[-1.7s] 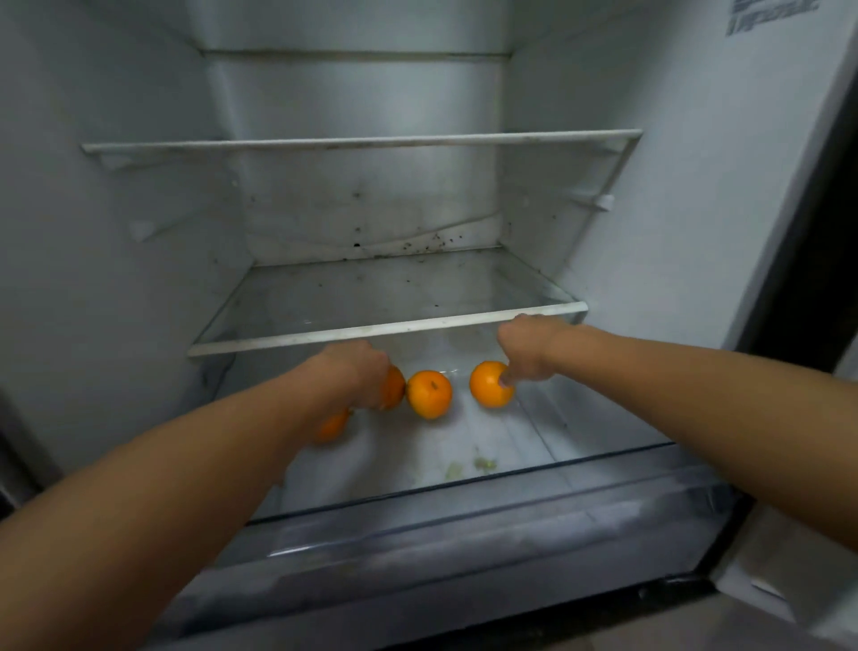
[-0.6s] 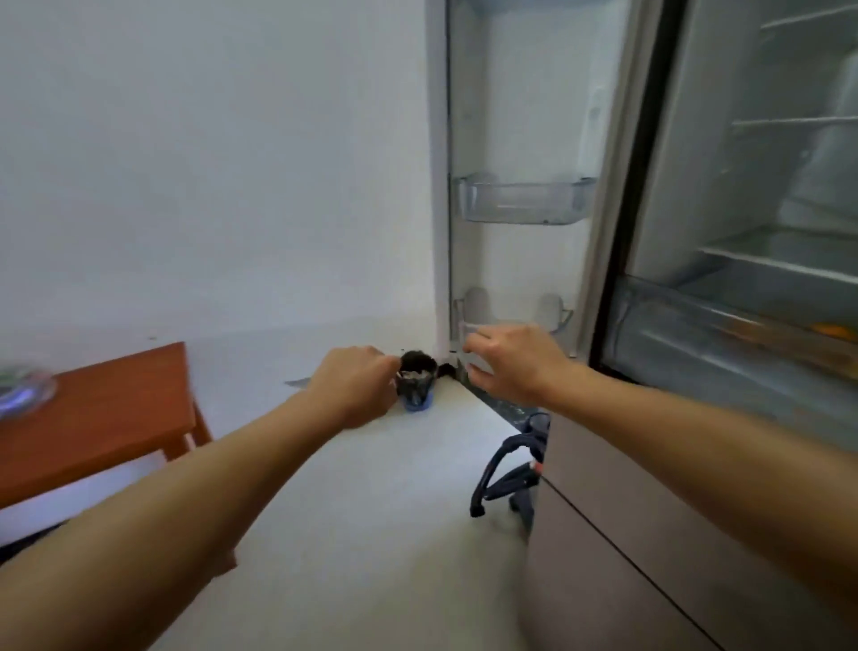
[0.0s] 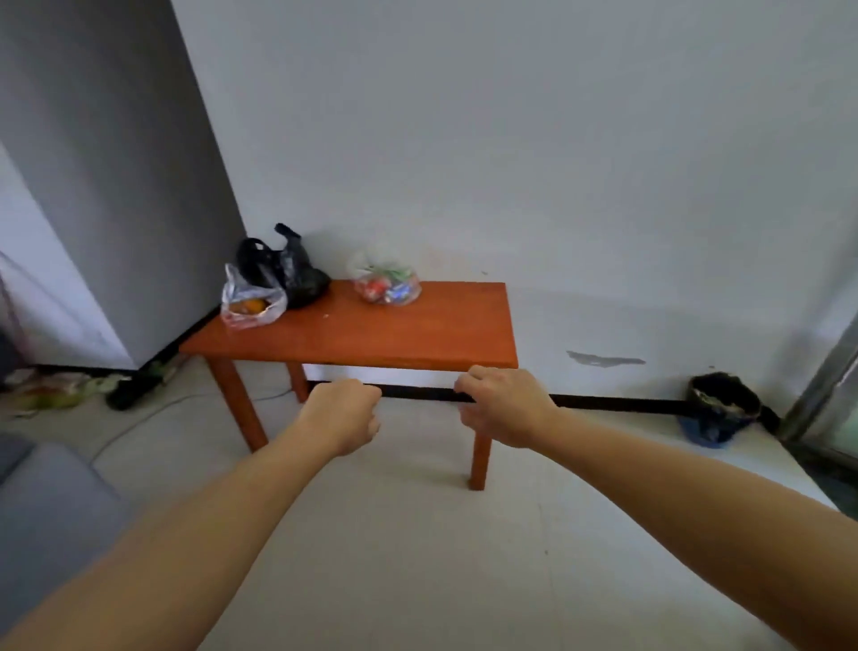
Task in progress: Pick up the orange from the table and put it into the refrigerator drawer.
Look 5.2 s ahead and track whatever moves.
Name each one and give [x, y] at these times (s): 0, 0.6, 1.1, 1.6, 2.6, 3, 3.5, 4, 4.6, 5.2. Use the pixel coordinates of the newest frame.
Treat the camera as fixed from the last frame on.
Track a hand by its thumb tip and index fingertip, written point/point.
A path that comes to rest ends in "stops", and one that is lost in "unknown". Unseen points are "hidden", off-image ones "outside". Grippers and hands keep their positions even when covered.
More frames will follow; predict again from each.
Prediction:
dark orange: [239, 309] [239, 309] [239, 309] [239, 309] [239, 309] [235, 313] [232, 300] [241, 277] [304, 288] [384, 380]
bright yellow-orange orange: [255, 306] [255, 306] [255, 306] [255, 306] [256, 318] [260, 313] [261, 317] [267, 291] [320, 306] [381, 432]
small clear plastic bag with red print: [252, 301] [252, 301] [252, 301] [252, 301] [249, 321] [240, 323] [240, 323] [240, 323] hidden hidden
left hand: [381, 412]/[370, 411] [242, 339]/[234, 343] [209, 301]/[211, 303] [233, 284]/[243, 280] [228, 324]/[241, 309] [233, 318]/[242, 310] [230, 301]/[235, 303] [239, 285]/[248, 273] [295, 296]/[315, 283] [371, 390]/[402, 379]
right hand: [463, 402]/[464, 390] [294, 308]/[293, 302] [250, 284]/[250, 278] [257, 280]/[256, 276] [250, 318]/[250, 306] [244, 311]/[261, 304] [257, 312]/[260, 306] [255, 294]/[266, 281] [302, 308]/[325, 293] [359, 428]/[393, 416]

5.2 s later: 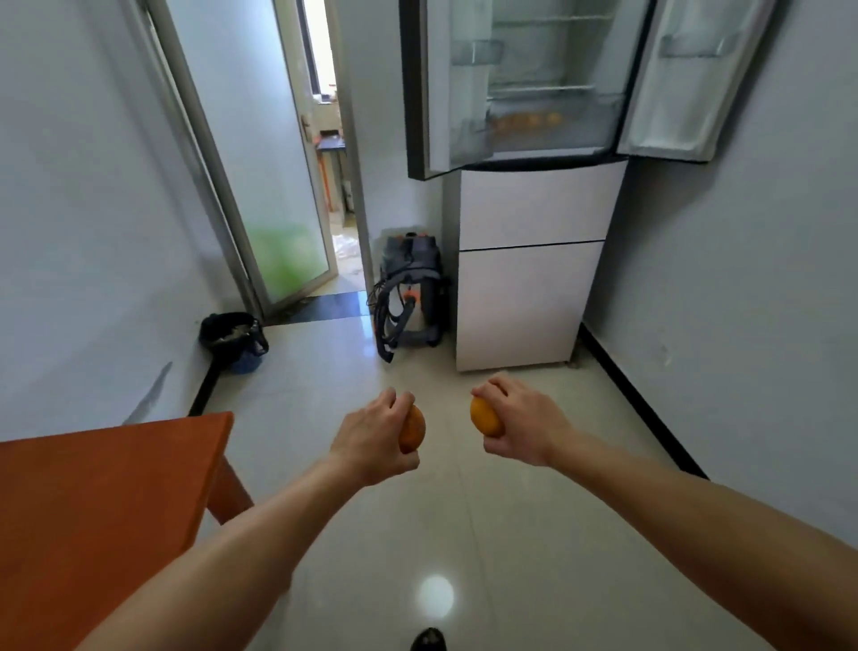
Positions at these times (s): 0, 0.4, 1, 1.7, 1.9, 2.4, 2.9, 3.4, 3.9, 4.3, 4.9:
dark orange: [412, 428] [503, 281] [569, 191] [552, 68] [542, 86] [525, 124] [524, 126] hidden hidden hidden hidden
bright yellow-orange orange: [487, 415] [569, 281] [617, 178] [591, 60] [570, 81] [553, 120] [559, 120] [566, 96] stops
clear refrigerator drawer: [550, 128] [550, 128] [550, 128] [550, 128] [550, 128] [550, 128] [550, 128] [554, 126] [553, 119] [544, 115] [535, 114]
left hand: [424, 449]/[417, 397] [508, 296]/[506, 265] [575, 198]/[574, 172] [557, 80]/[552, 58] [547, 96]/[543, 78] [525, 127]/[525, 118] [528, 123]/[526, 115] [552, 97]/[542, 102] [550, 77]/[539, 92] [538, 84]/[525, 93] [529, 87]/[518, 92]
right hand: [487, 443]/[478, 390] [561, 305]/[563, 272] [607, 194]/[610, 167] [582, 75]/[587, 49] [568, 94]/[565, 77] [556, 126]/[546, 119] [556, 123]/[550, 115] [563, 91]/[575, 104] [569, 78]/[572, 95] [559, 79]/[559, 80] [552, 82]/[551, 89]

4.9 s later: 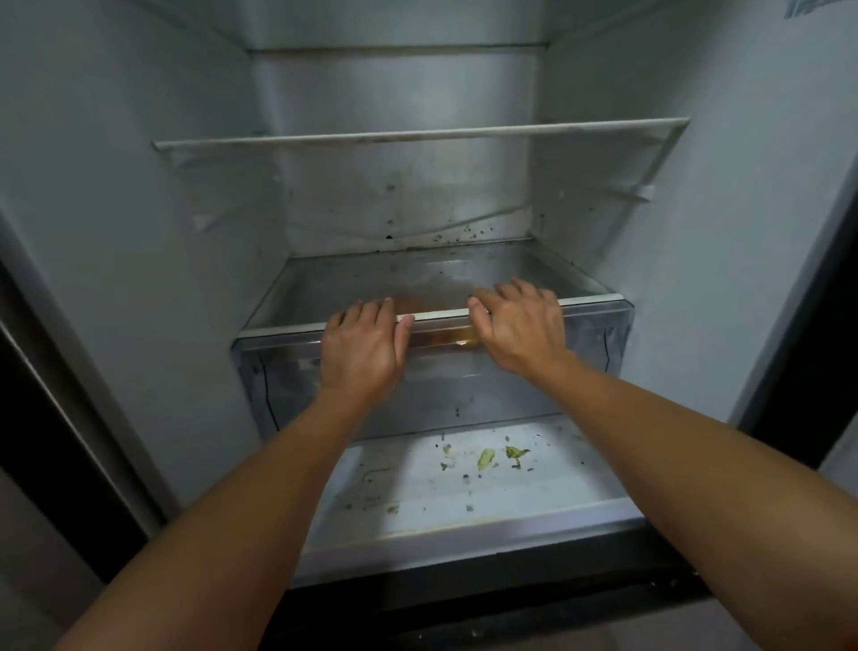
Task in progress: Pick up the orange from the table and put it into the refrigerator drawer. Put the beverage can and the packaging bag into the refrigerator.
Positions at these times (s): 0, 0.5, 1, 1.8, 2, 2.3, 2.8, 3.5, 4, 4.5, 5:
clear refrigerator drawer: [440, 369] [451, 388] stops
left hand: [403, 318]/[383, 317] [358, 449]/[344, 438] unknown
right hand: [476, 299]/[480, 299] [466, 408]/[464, 375] outside unknown

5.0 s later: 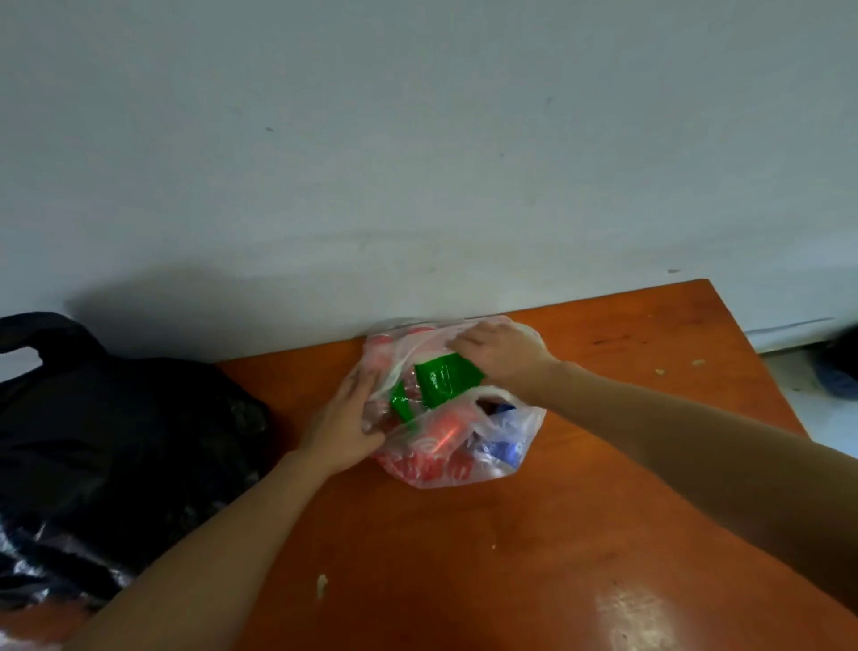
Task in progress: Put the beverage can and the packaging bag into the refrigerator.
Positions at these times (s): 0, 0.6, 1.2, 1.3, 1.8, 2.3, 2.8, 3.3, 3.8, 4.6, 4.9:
green packaging bag: [442, 381] [553, 317] [600, 427] [598, 423] [582, 401] [808, 531] hidden hidden hidden hidden hidden
blue beverage can: [504, 434] [504, 434] [518, 419] [519, 425] [501, 470] [571, 528] outside hidden hidden hidden hidden
left hand: [388, 433]/[382, 356] [412, 387]/[414, 373] [530, 419]/[501, 391] [530, 445]/[504, 395] [520, 505]/[499, 436] [576, 560]/[577, 473] outside unknown
right hand: [480, 365]/[448, 338] [522, 370]/[563, 331] [569, 451]/[603, 431] [565, 445]/[602, 425] [558, 435]/[596, 406] [728, 549]/[835, 517] unknown

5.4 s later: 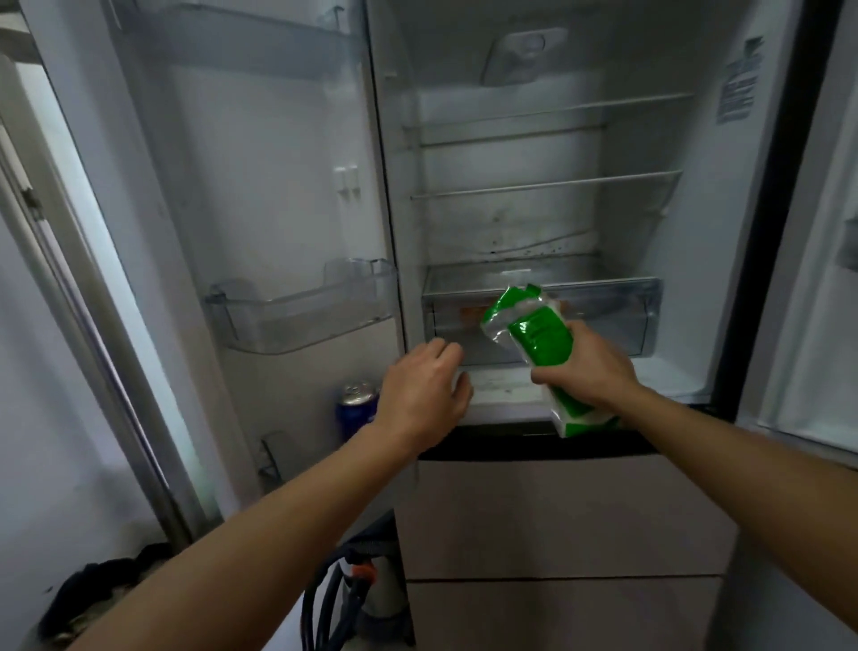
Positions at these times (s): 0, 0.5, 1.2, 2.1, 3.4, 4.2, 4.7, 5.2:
green packaging bag: [544, 346] [559, 259] [437, 272] [458, 259] hidden hidden hidden hidden
left hand: [462, 374]/[453, 365] [470, 290]/[457, 287] [460, 301]/[446, 294] [450, 330]/[446, 315] unknown
right hand: [527, 379]/[557, 334] [535, 259]/[560, 245] [440, 259]/[443, 263] [475, 270]/[471, 264] unknown

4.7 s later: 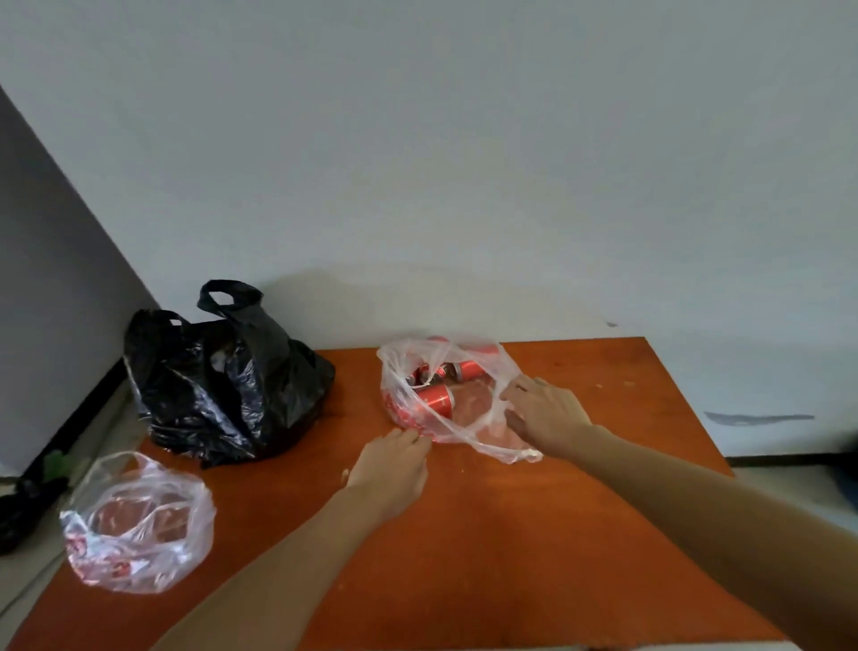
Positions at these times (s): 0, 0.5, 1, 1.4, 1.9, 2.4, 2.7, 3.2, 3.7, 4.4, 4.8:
red cola can: [471, 366] [471, 366] [471, 366] [467, 366] [494, 396] [498, 439] [507, 434] [669, 441] outside hidden hidden
red cola can: [429, 401] [429, 401] [429, 401] [429, 401] [429, 401] [433, 405] [447, 405] [558, 373] outside hidden hidden
left hand: [427, 451]/[430, 439] [435, 374]/[443, 361] [436, 352]/[429, 336] [433, 360]/[428, 341] [431, 375]/[434, 352] [429, 413]/[452, 391] [441, 422]/[456, 386] [566, 397]/[577, 343] outside unknown
right hand: [506, 405]/[502, 393] [488, 374]/[480, 359] [473, 367]/[477, 339] [468, 380]/[461, 353] [475, 395]/[497, 388] [476, 433]/[506, 425] [487, 431]/[514, 423] [641, 437]/[692, 422] unknown

